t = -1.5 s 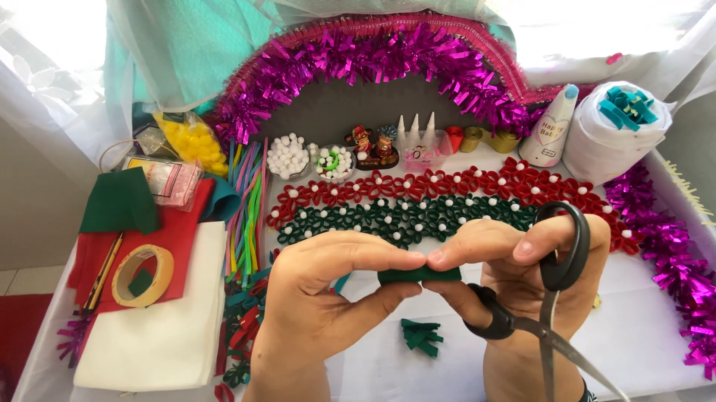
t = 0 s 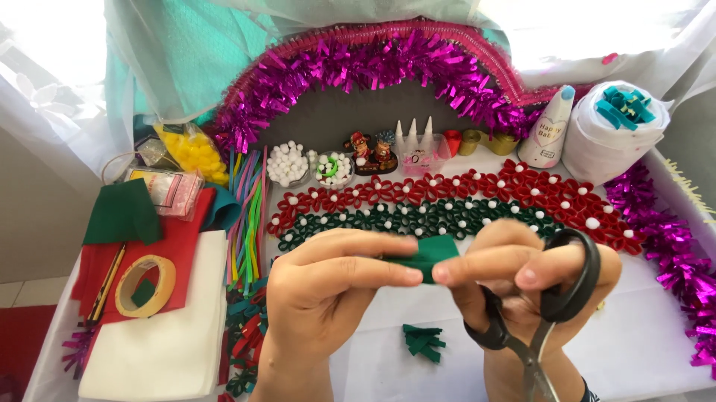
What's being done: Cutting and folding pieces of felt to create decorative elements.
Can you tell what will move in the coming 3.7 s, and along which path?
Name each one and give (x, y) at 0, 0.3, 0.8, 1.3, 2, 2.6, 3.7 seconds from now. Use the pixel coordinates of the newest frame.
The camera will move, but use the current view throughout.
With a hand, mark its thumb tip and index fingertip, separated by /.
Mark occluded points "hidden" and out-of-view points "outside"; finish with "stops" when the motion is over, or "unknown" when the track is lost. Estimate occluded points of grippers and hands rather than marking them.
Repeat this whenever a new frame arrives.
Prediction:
dark green felt piece: (427, 256) (435, 251) (424, 235) (419, 242) (410, 238) (413, 240) (404, 253)
black-handled scissors: (534, 349) (553, 351) (535, 323) (537, 349) (517, 343) (499, 350) (462, 372)
left hand: (389, 260)/(413, 282) (385, 258)/(412, 283) (383, 255)/(407, 260) (409, 277)/(389, 236) (399, 268)/(400, 250) (399, 258)/(402, 246) (396, 270)/(390, 241)
right hand: (468, 285)/(536, 279) (466, 288)/(541, 289) (434, 259)/(524, 261) (438, 266)/(534, 274) (433, 274)/(529, 272) (436, 277)/(520, 281) (436, 293)/(498, 321)

